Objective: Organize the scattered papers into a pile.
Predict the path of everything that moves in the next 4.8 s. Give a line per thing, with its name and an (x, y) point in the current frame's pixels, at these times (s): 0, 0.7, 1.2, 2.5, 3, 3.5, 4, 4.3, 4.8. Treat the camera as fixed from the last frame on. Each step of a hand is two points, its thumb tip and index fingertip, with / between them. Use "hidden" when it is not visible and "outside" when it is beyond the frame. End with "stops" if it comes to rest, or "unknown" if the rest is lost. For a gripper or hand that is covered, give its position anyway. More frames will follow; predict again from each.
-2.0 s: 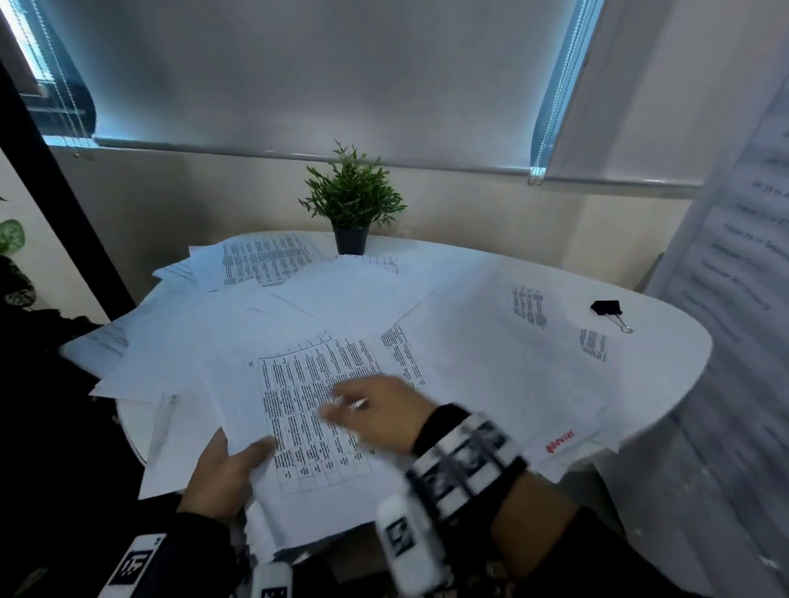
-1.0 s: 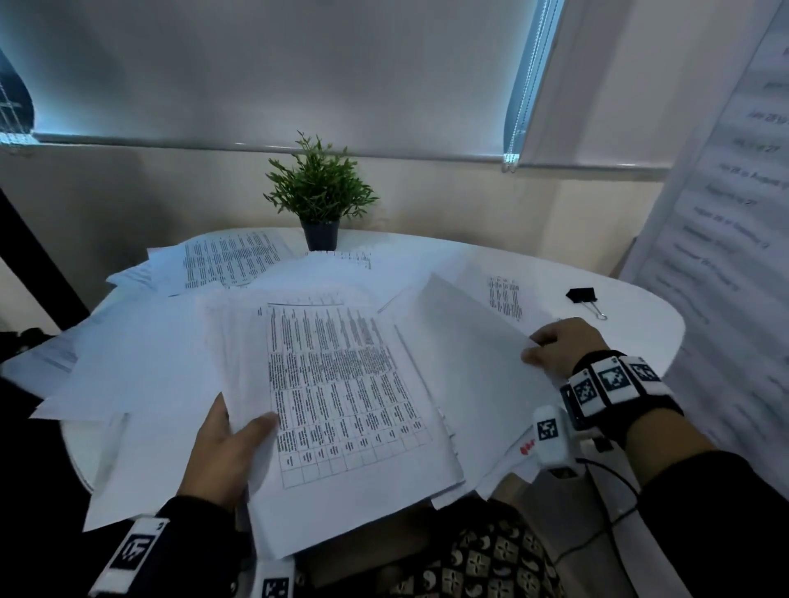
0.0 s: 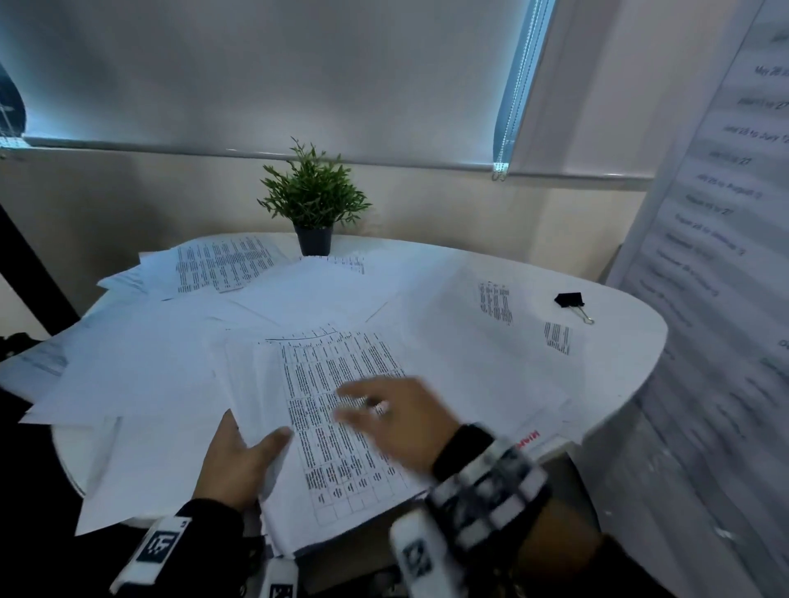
stack of printed papers: (335, 432) (341, 427) (334, 427) (346, 429) (341, 424) (340, 427) (344, 428) (305, 441) (353, 430)
printed sheet marked ADMIN: hidden hidden hidden (433, 346) (341, 406) (337, 410) (340, 415) hidden hidden
printed table sheet: hidden hidden hidden hidden (459, 366) (467, 382) (509, 356) (386, 367) (357, 420)
left hand: (295, 426)/(281, 400) (282, 423)/(273, 398) (290, 423)/(283, 390) (279, 430)/(287, 398) (283, 428)/(267, 380) (278, 433)/(284, 389) (278, 437)/(292, 403) (279, 407)/(293, 403) (268, 429)/(280, 408)
right hand: (333, 407)/(330, 388) (516, 373)/(522, 368) (367, 333)/(371, 326) (466, 312)/(436, 296) (464, 369)/(493, 361) (516, 378)/(528, 357) (567, 316)/(575, 309) (334, 412)/(332, 400) (469, 361)/(496, 345)

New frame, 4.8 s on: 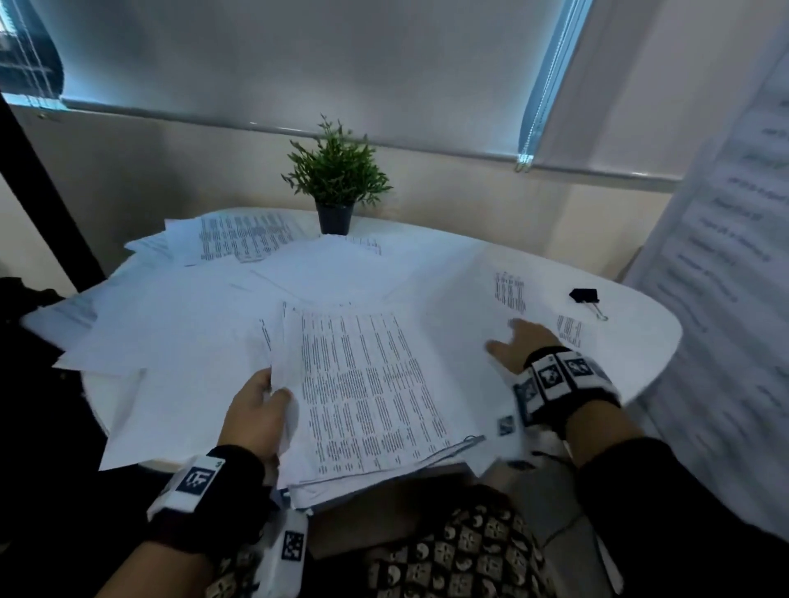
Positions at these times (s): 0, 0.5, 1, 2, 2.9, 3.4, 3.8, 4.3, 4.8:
stack of printed papers: (364, 401) (365, 398) (359, 396) (364, 409) (343, 416) (358, 397) (364, 405) (367, 394) (364, 403)
printed sheet marked black HR: (481, 351) (499, 354) (391, 390) (364, 403) (333, 409) hidden hidden hidden hidden
printed table sheet: hidden hidden hidden (468, 347) (381, 344) (354, 380) (364, 396) hidden hidden
printed table sheet: hidden hidden hidden hidden hidden (491, 361) (501, 354) (386, 407) (360, 398)
left hand: (283, 392)/(295, 374) (290, 391)/(290, 370) (289, 357)/(283, 343) (285, 380)/(284, 371) (287, 355)/(308, 366) (305, 382)/(280, 361) (294, 399)/(255, 342) (302, 362)/(319, 376) (300, 389)/(255, 336)
right hand: (481, 344)/(508, 331) (543, 325)/(549, 310) (303, 439)/(302, 400) (477, 325)/(497, 306) (381, 396)/(359, 360) (498, 363)/(543, 347) (545, 348)/(560, 324) (294, 460)/(289, 438) (523, 348)/(541, 318)

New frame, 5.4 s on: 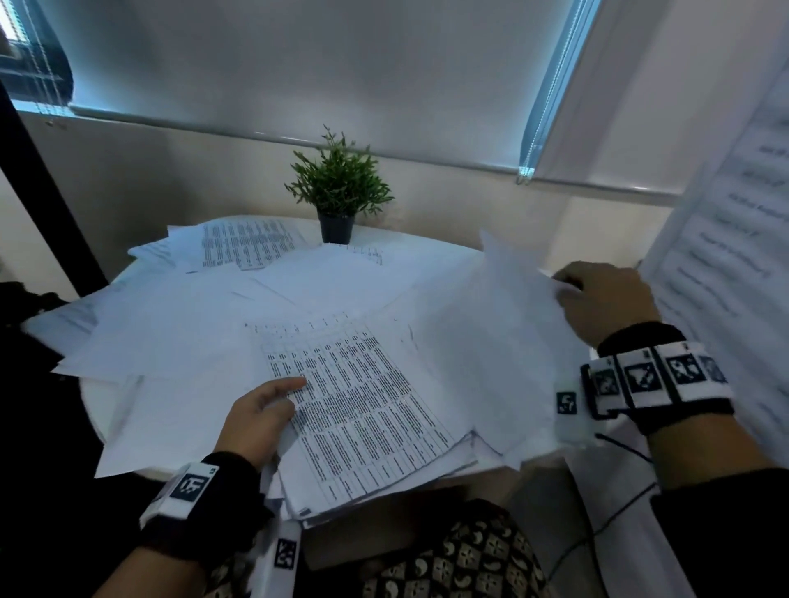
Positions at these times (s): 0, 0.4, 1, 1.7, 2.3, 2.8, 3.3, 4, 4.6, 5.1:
stack of printed papers: (360, 417) (336, 417) (354, 412) (364, 423) (359, 412) (359, 413) (358, 421) (364, 416) stops
printed table sheet: (512, 345) (336, 410) (353, 406) hidden hidden hidden hidden hidden hidden hidden
printed table sheet: hidden hidden (491, 367) (346, 334) (359, 403) (359, 406) hidden hidden hidden hidden
printed table sheet: hidden hidden hidden hidden (484, 369) (498, 268) (358, 404) (364, 407) hidden hidden
printed table sheet: hidden hidden hidden hidden hidden hidden (450, 297) (447, 291) (391, 394) (376, 405)
left hand: (295, 404)/(311, 382) (299, 399)/(302, 389) (303, 398)/(258, 347) (298, 365)/(309, 395) (285, 403)/(250, 349) (285, 410)/(310, 387) (300, 400)/(305, 399) (311, 397)/(281, 354) (296, 369)/(309, 377) (285, 407)/(307, 388)
right hand: (563, 286)/(552, 280) (333, 392)/(341, 369) (557, 369)/(562, 356) (301, 447)/(298, 413) (523, 368)/(542, 342) (532, 264)/(516, 247) (318, 381)/(331, 397) (483, 316)/(486, 303) (336, 455)/(340, 436) (477, 301)/(496, 299)

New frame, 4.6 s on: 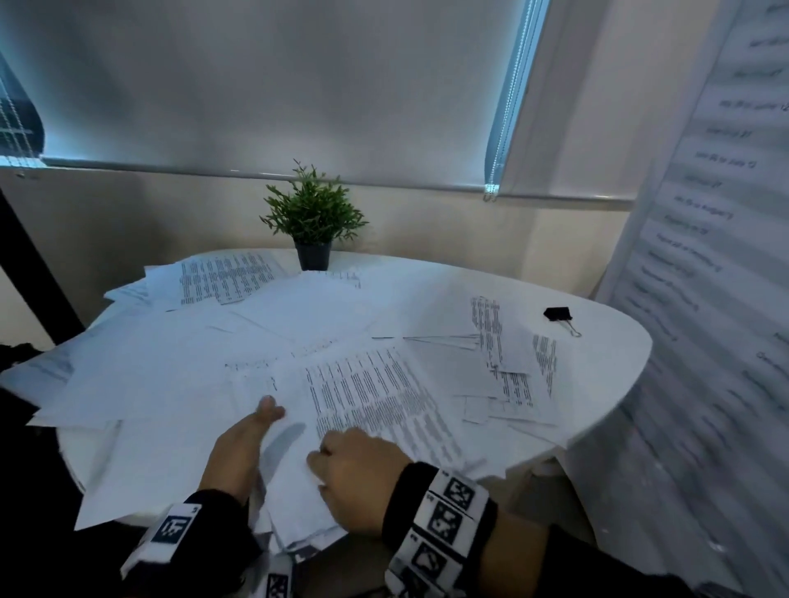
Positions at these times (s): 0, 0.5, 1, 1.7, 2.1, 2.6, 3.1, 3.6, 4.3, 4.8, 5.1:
printed table sheet: (370, 413) (358, 426) (359, 422) (340, 445) hidden hidden hidden hidden hidden hidden hidden
sheet with two screenshots: (425, 302) (425, 302) (426, 309) (384, 353) (357, 418) (345, 427) (346, 427) (343, 430) hidden hidden hidden
sheet with red letter A: hidden hidden hidden (410, 308) (410, 308) (410, 308) (412, 311) (503, 252) (354, 434) stops
sheet with text and blue screenshot: hidden hidden hidden hidden hidden hidden hidden (428, 320) (428, 320) (427, 319) (448, 326)
left hand: (277, 398)/(291, 404) (269, 437)/(290, 416) (294, 439)/(295, 418) (285, 406)/(294, 401) (302, 437)/(282, 404) (298, 437)/(293, 414) (289, 441)/(294, 418) (285, 440)/(292, 419) (289, 432)/(270, 394) (288, 436)/(294, 414) (286, 436)/(292, 414)
right hand: (321, 480)/(325, 461) (454, 315)/(472, 311) (463, 331)/(462, 336) (379, 420)/(367, 403) (288, 461)/(281, 433) (397, 352)/(408, 341) (464, 318)/(467, 316) (561, 298)/(562, 282) (476, 331)/(491, 345) (464, 345)/(467, 341) (511, 337)/(511, 331)

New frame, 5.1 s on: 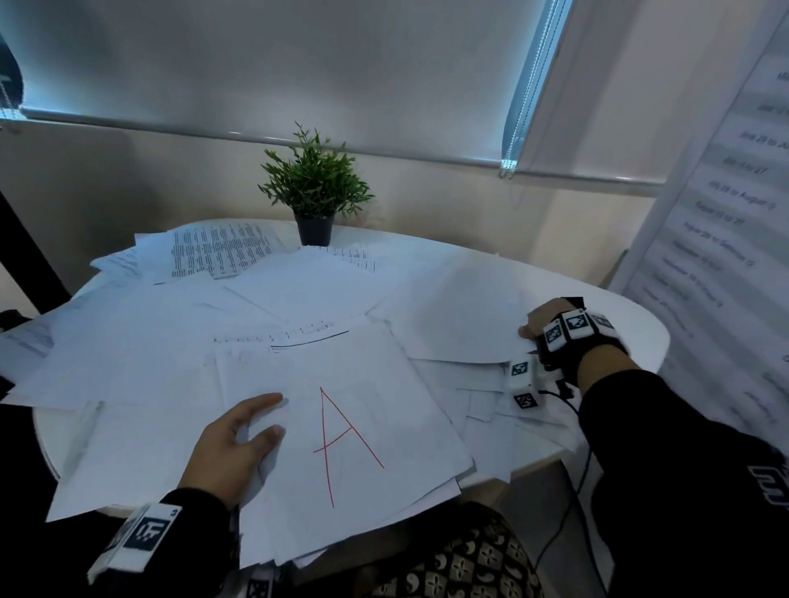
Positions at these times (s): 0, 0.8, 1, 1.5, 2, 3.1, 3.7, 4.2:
stack of printed papers: (345, 438) (337, 424) (330, 436) (344, 437) (339, 444) (344, 451) (340, 437) (341, 439)
sheet with text and blue screenshot: (456, 314) (343, 406) (330, 430) (352, 433) (344, 444) (350, 451) (364, 511) (365, 514)
printed sheet marked red HR: hidden (504, 324) (504, 324) (504, 324) (504, 324) (413, 311) (337, 411) (335, 413)
printed table sheet: hidden hidden hidden hidden hidden hidden (525, 345) (589, 251)
left hand: (278, 426)/(286, 403) (282, 400)/(284, 407) (286, 414)/(284, 417) (297, 412)/(283, 397) (279, 420)/(208, 373) (281, 399)/(291, 398) (283, 427)/(284, 402) (285, 427)/(289, 404)
right hand: (523, 328)/(523, 322) (273, 528)/(279, 484) (337, 377)/(351, 346) (406, 381)/(423, 356) (404, 377)/(422, 358) (496, 348)/(481, 329) (507, 382)/(539, 362) (642, 268)/(636, 231)

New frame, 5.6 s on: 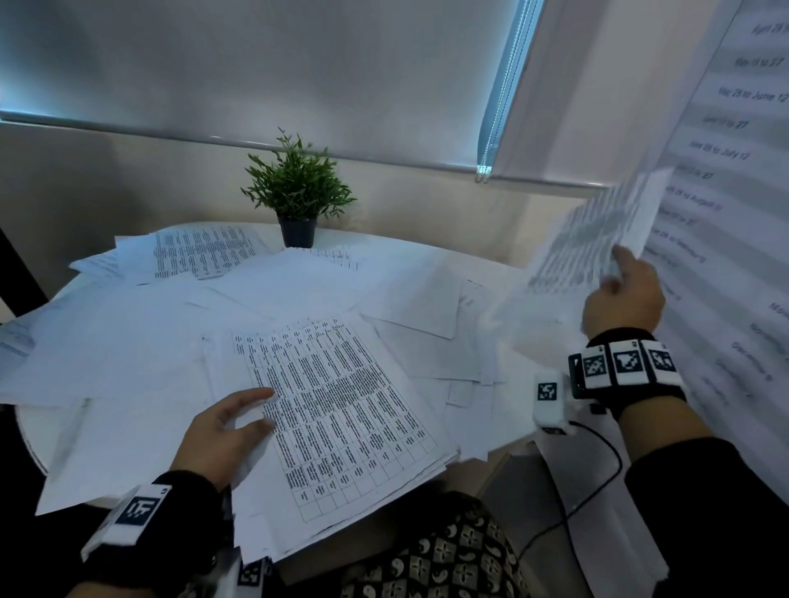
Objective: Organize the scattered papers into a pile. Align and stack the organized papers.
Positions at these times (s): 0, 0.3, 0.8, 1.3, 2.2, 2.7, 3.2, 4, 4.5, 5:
stack of printed papers: (339, 425) (330, 445) (333, 428) (357, 381) (428, 308) (537, 334) (560, 380) (554, 362) (561, 371) (560, 365)
printed table sheet: (339, 417) (324, 463) hidden hidden hidden hidden hidden hidden hidden hidden
printed table sheet: (586, 253) (368, 352) (331, 408) (367, 372) hidden hidden hidden hidden hidden hidden
blank white sheet: hidden hidden hidden hidden hidden (461, 394) (466, 400) (452, 381) (452, 380) (458, 376)
left hand: (278, 420)/(281, 395) (265, 397)/(278, 391) (278, 416)/(276, 389) (319, 380)/(323, 339) (378, 322)/(376, 296) (503, 335)/(490, 322) (493, 375)/(486, 351) (489, 384)/(484, 363) (488, 384)/(484, 361) (475, 362)/(476, 342)
right hand: (616, 285)/(615, 251) (433, 338)/(418, 307) (443, 342)/(473, 324) (435, 350)/(435, 342) (486, 303)/(471, 291) (582, 352)/(584, 343) (616, 389)/(607, 389) (618, 373)/(615, 373) (609, 377)/(616, 375) (611, 379)/(616, 369)

